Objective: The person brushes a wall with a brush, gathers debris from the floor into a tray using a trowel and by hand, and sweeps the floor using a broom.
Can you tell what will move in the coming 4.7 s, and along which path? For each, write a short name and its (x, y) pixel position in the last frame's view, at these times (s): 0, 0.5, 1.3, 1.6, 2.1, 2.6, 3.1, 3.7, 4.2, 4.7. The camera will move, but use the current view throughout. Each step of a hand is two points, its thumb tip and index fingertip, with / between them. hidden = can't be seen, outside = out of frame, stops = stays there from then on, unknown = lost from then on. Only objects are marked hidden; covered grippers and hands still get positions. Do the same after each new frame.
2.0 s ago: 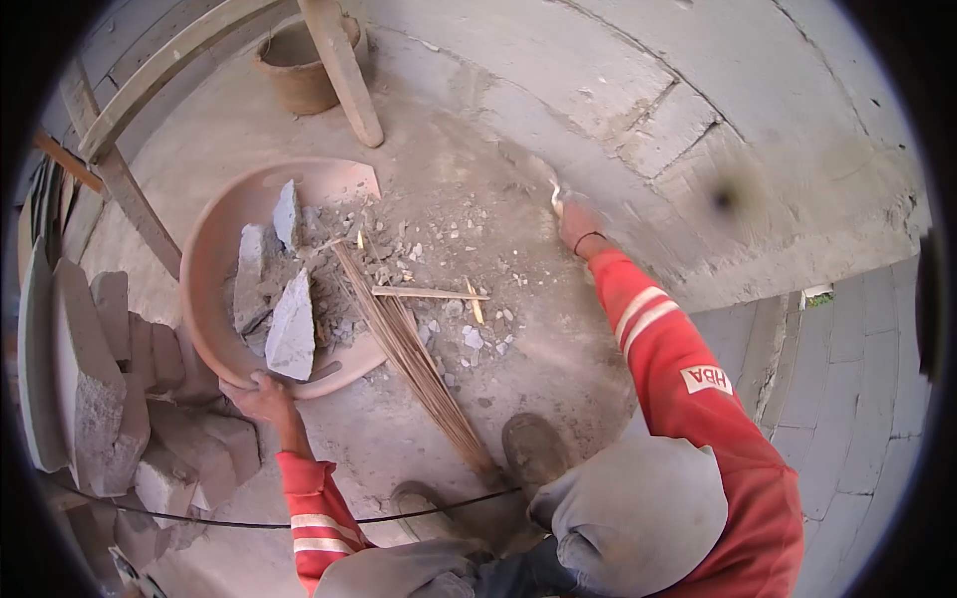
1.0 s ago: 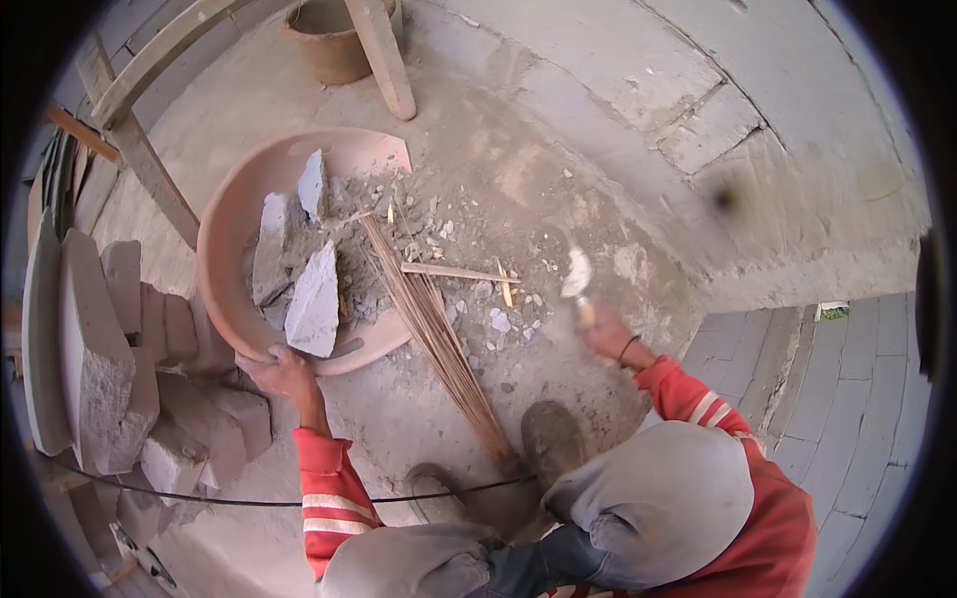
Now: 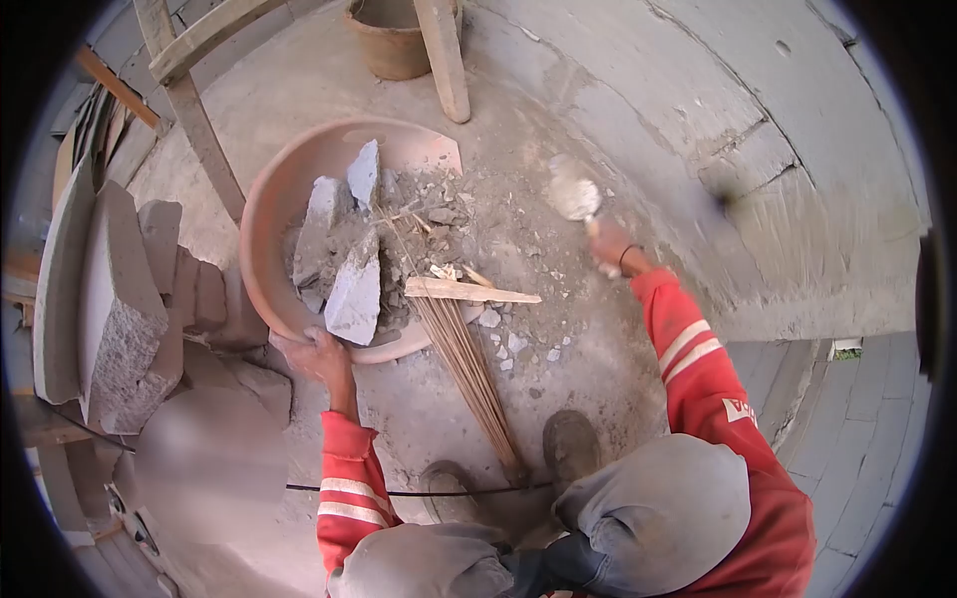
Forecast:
metal trowel with wooden handle: (573, 191) (459, 202) (498, 151) (488, 209) (535, 323) (566, 269) (492, 184) (578, 219) stops
stick broom: (464, 363) (464, 363) (464, 363) (464, 363) (464, 363) (463, 310) (263, 372) (331, 548) (304, 513) hidden
flat wooden slat: (470, 292) (470, 292) (470, 292) (446, 240) (430, 236) stops
left hand: (307, 329)/(279, 322) (309, 333)/(278, 323) (354, 346)/(352, 321) (344, 335)/(349, 310) (376, 315)/(392, 301) (475, 350)/(452, 317) (339, 512)/(264, 432) (364, 569)/(335, 560) (343, 556)/(336, 545) (383, 236)/(381, 167)
right hand: (583, 241)/(588, 238) (491, 261)/(493, 231) (532, 175)/(527, 168) (536, 225)/(516, 213) (575, 355)/(562, 335) (615, 318)/(607, 293) (516, 258)/(520, 224) (474, 240)/(479, 226) (449, 208)/(452, 203) (412, 222)/(404, 208)

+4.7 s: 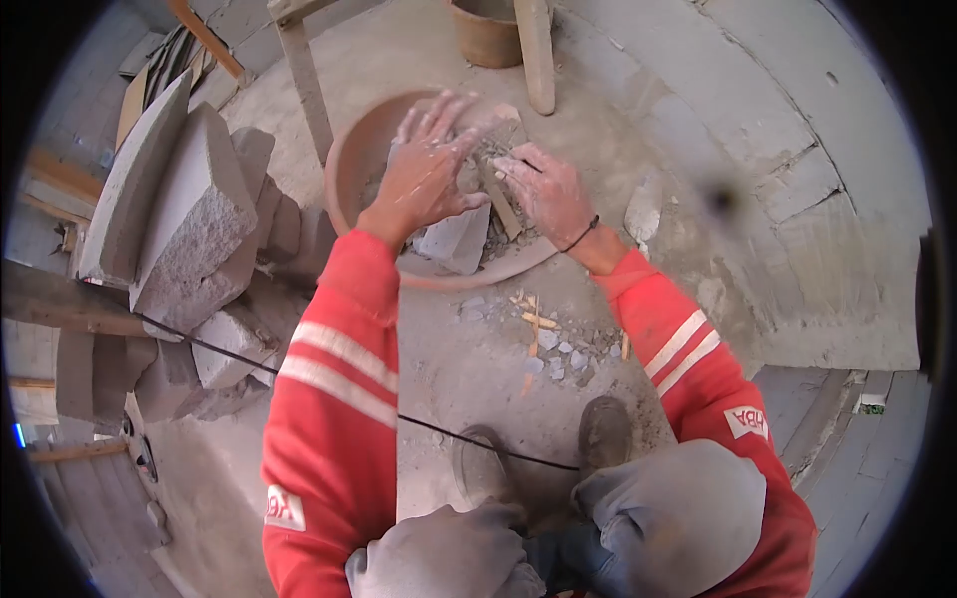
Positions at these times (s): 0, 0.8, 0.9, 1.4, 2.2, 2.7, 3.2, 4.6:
metal trowel with wooden handle: (643, 218) (643, 218) (643, 218) (619, 173) (520, 118) (589, 131) (565, 137) (513, 204)
broken pink plastic basin: (441, 191) (460, 181) (460, 181) (437, 187) (429, 178) (416, 169) (426, 156) (413, 169)
left hand: (478, 187)/(488, 126) (409, 167)/(393, 161) (419, 192)/(400, 187) (549, 254)/(555, 233) (510, 201)/(507, 193) (480, 197)/(478, 193) (472, 177)/(468, 176) (488, 171)/(482, 167)
right hand: (506, 180)/(501, 166) (616, 217)/(637, 209) (634, 245)/(655, 250) (618, 230)/(631, 215) (547, 161)/(545, 150) (610, 168)/(615, 155) (593, 154)/(593, 142) (542, 214)/(536, 207)

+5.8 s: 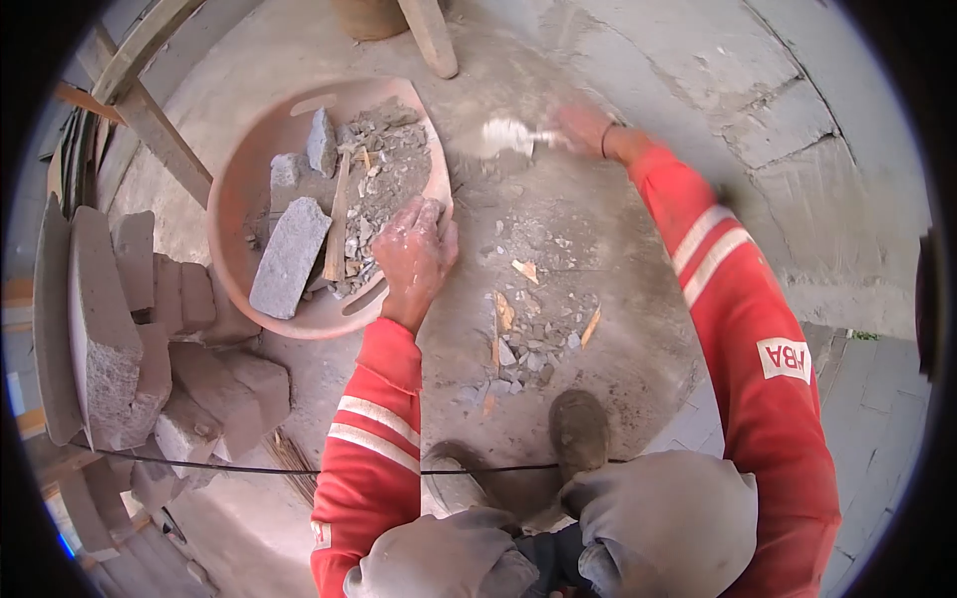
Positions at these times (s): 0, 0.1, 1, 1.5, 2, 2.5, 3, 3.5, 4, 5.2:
metal trowel with wooden handle: (505, 139) (516, 182) (557, 315) (411, 238) (555, 117) (554, 237) (647, 162) (701, 245) (715, 299) (500, 294)
left hand: (446, 221)/(439, 214) (449, 224)/(443, 216) (556, 305)/(531, 262) (403, 209)/(358, 177) (451, 369)/(399, 342) (539, 364)/(479, 306) (531, 375)/(468, 314) (550, 367)/(501, 301) (533, 376)/(475, 316) (506, 277)/(474, 237)
right hand: (552, 142)/(542, 131) (572, 189)/(560, 173) (565, 356)/(571, 336) (458, 295)/(454, 258) (590, 160)/(596, 138) (606, 253)/(598, 235) (661, 199)/(659, 177) (699, 287)/(710, 268) (695, 338)/(711, 325) (518, 366)/(526, 320)

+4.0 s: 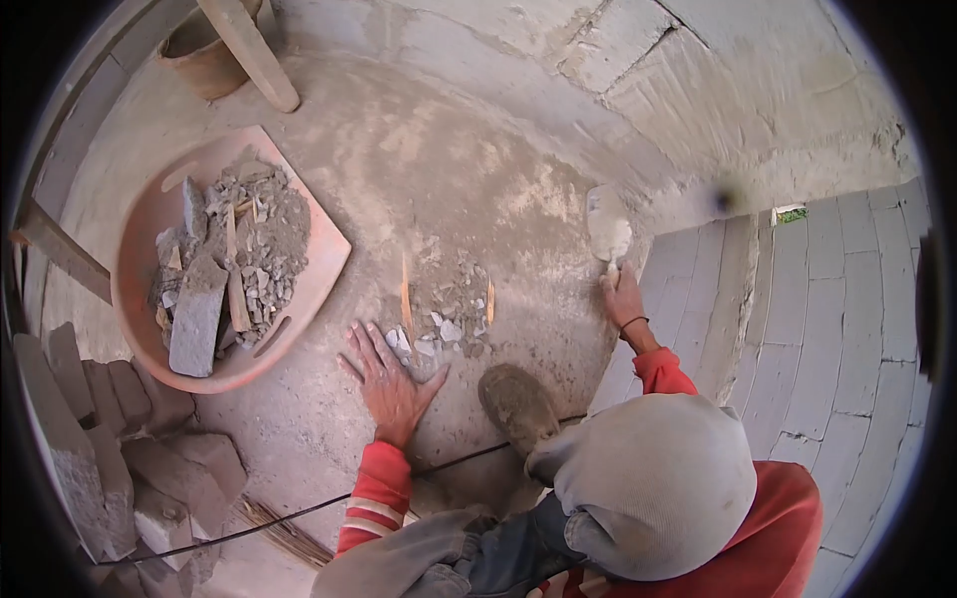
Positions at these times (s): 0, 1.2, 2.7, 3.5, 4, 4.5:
metal trowel with wooden handle: (609, 232) (365, 295) (465, 252) (553, 297) (572, 408) (632, 327)
black cable: (292, 516) (292, 516) (292, 516) (310, 499) (360, 396) (288, 505)
left hand: (444, 366)/(366, 326) (368, 278)/(327, 251) (456, 332)/(397, 277) (437, 468)/(432, 455) (501, 363)/(501, 350) (457, 467)/(447, 461)
right hand: (600, 276)/(614, 257) (405, 358)/(399, 312) (517, 291)/(517, 267) (590, 366)/(595, 342) (629, 436)/(625, 422) (615, 374)/(626, 367)

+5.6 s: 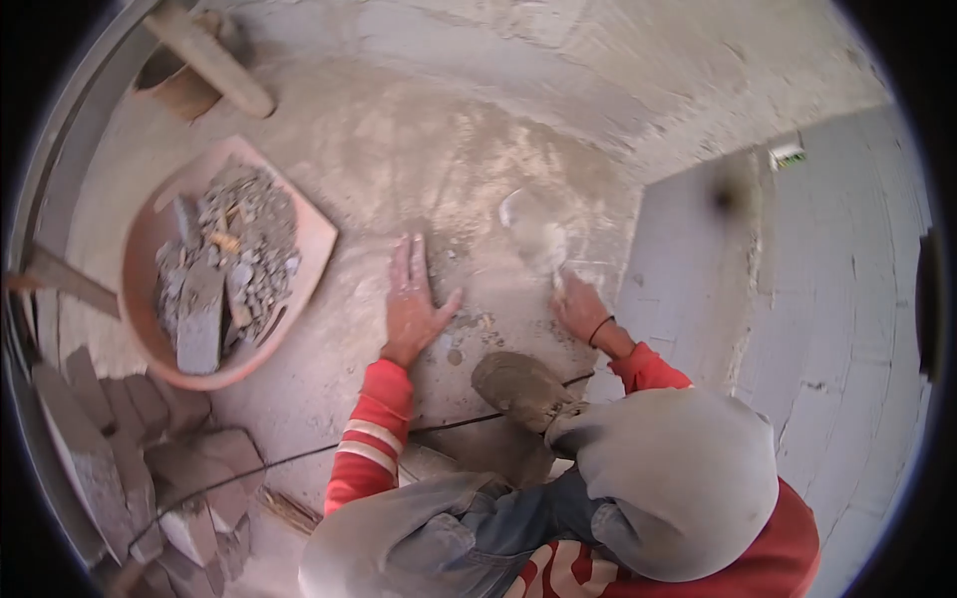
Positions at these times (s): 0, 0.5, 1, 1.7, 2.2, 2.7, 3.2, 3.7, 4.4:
metal trowel with wooden handle: (537, 235) (497, 320) (411, 221) (371, 280) (394, 290) (383, 302) (381, 305) (383, 345) (379, 339)
stick broom: (292, 511) (292, 511) (316, 564) (320, 579) (315, 571) (295, 559) (312, 564) outside (351, 578)
left hand: (454, 287)/(418, 237) (382, 459)/(386, 471) (376, 555)/(355, 575) (370, 564)/(350, 575) (379, 558)/(356, 566) (346, 552)/(323, 555) (376, 556)/(353, 560) (411, 587)/outside (431, 556)/(409, 566)
right hand: (549, 294)/(557, 270) (562, 315)/(549, 300) (468, 254)/(460, 232) (429, 314)/(426, 298) (450, 333)/(446, 314) (440, 342)/(435, 323) (438, 345)/(433, 325) (433, 384)/(432, 376) (431, 382)/(428, 371)

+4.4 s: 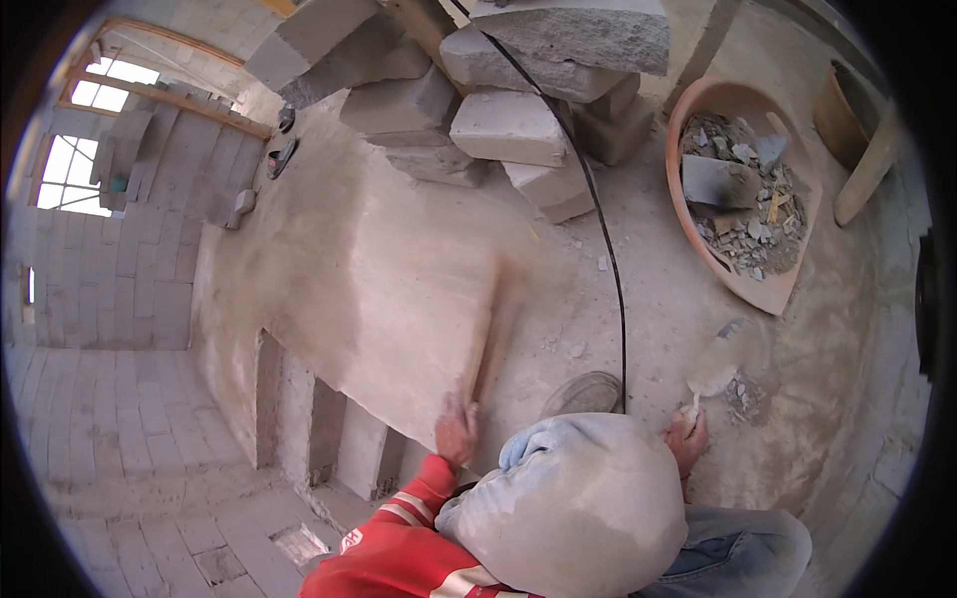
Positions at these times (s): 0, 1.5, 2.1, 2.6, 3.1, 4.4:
stick broom: (486, 336) (498, 289) (542, 321) (524, 327) (517, 335) (559, 321)
left hand: (474, 402)/(454, 376) (464, 340)/(459, 314) (511, 379)/(505, 348) (489, 390)/(479, 357) (486, 401)/(477, 368) (516, 379)/(512, 346)

